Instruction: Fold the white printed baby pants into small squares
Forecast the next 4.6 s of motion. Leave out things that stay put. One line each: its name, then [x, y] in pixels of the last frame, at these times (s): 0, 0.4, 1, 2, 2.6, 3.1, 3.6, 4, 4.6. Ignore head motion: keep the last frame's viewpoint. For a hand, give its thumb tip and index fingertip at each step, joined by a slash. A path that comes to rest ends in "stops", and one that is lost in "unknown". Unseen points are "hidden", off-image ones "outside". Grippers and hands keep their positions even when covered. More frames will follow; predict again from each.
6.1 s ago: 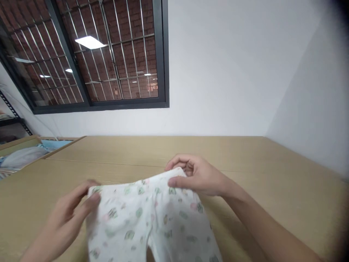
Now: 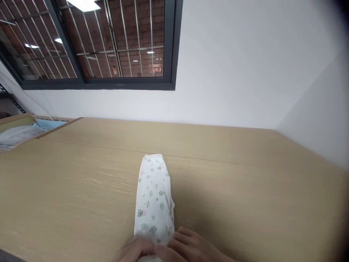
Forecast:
white printed baby pants: [155, 207] [156, 203] [155, 183] [156, 183] [156, 183] [155, 174] [156, 167] [155, 164] [154, 167]
right hand: outside/[153, 251] [169, 233]/[166, 227] [160, 160]/[162, 158] [145, 185]/[138, 174] [157, 176]/[153, 170] [169, 182]/[166, 182] [165, 159]/[166, 155] [158, 165]/[156, 153] [157, 173]/[156, 159]

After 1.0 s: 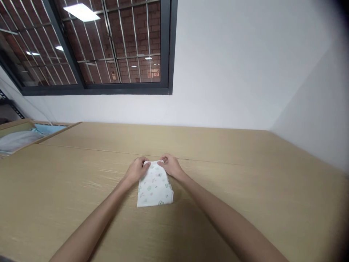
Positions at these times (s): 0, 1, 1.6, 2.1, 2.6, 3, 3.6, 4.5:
white printed baby pants: [155, 186] [155, 185] [155, 185] [154, 175] [155, 169] [154, 166] [153, 170] [156, 168]
left hand: [149, 162]/[150, 164] [160, 229]/[153, 206] [142, 209]/[148, 201] [141, 177]/[142, 183] [141, 164]/[143, 164] [154, 173]/[154, 160] [155, 179]/[146, 165] [149, 177]/[151, 163]
right hand: [159, 162]/[160, 161] [144, 187]/[138, 176] [156, 178]/[152, 172] [168, 183]/[165, 184] [164, 162]/[165, 158] [157, 167]/[154, 156] [157, 175]/[155, 161] [166, 178]/[158, 160]

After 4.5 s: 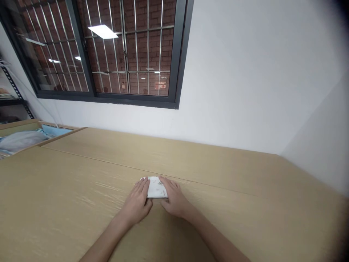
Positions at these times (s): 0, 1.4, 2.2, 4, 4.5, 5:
white printed baby pants: [155, 188] [159, 193] [159, 196] hidden outside [135, 256]
left hand: [147, 198]/[151, 181] [166, 226]/[173, 217] [155, 196]/[153, 198] unknown
right hand: [166, 202]/[159, 179] [154, 202]/[142, 198] [168, 183]/[167, 172] unknown

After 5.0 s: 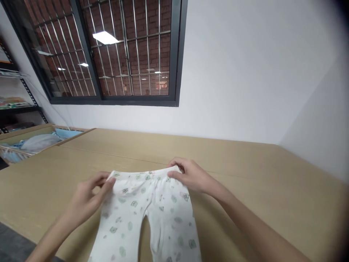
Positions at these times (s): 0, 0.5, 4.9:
white printed baby pants: [148, 211] [157, 200] [155, 205]
left hand: [118, 178]/[117, 178] [142, 164]/[141, 168] [149, 236]/[151, 236]
right hand: [170, 172]/[169, 171] [177, 164]/[173, 166] [154, 181]/[149, 171]

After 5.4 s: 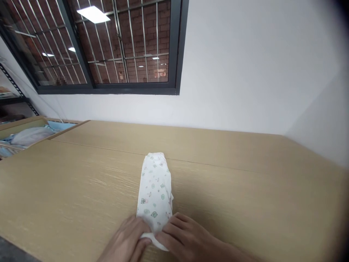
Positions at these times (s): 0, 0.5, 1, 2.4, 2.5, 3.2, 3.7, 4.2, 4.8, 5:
white printed baby pants: [155, 198] [156, 201] [157, 187] [158, 189] [157, 188] [158, 182] [159, 170] [158, 169] stops
right hand: [163, 255]/[151, 246] [168, 226]/[167, 220] [165, 162]/[161, 163] [152, 176]/[146, 165] [152, 176]/[146, 165] [174, 211]/[165, 192] [165, 162]/[166, 161] [166, 160]/[167, 157] [153, 174]/[153, 161] [157, 172]/[158, 159]

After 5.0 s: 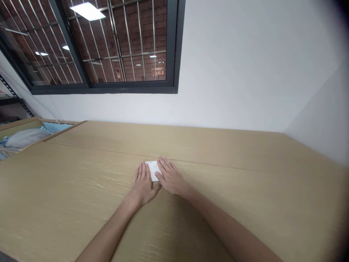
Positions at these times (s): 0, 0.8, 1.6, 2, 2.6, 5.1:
white printed baby pants: [154, 171] [157, 169] [161, 175] [160, 174] [160, 176] outside
left hand: [159, 181]/[147, 165] [150, 176]/[152, 164] [157, 177]/[155, 168] [172, 204]/[171, 194] [170, 195]/[170, 188] unknown
right hand: [156, 173]/[157, 160] [164, 179]/[159, 162] [168, 156]/[171, 146] [154, 180]/[151, 167] [165, 168]/[160, 159] outside/[66, 248]

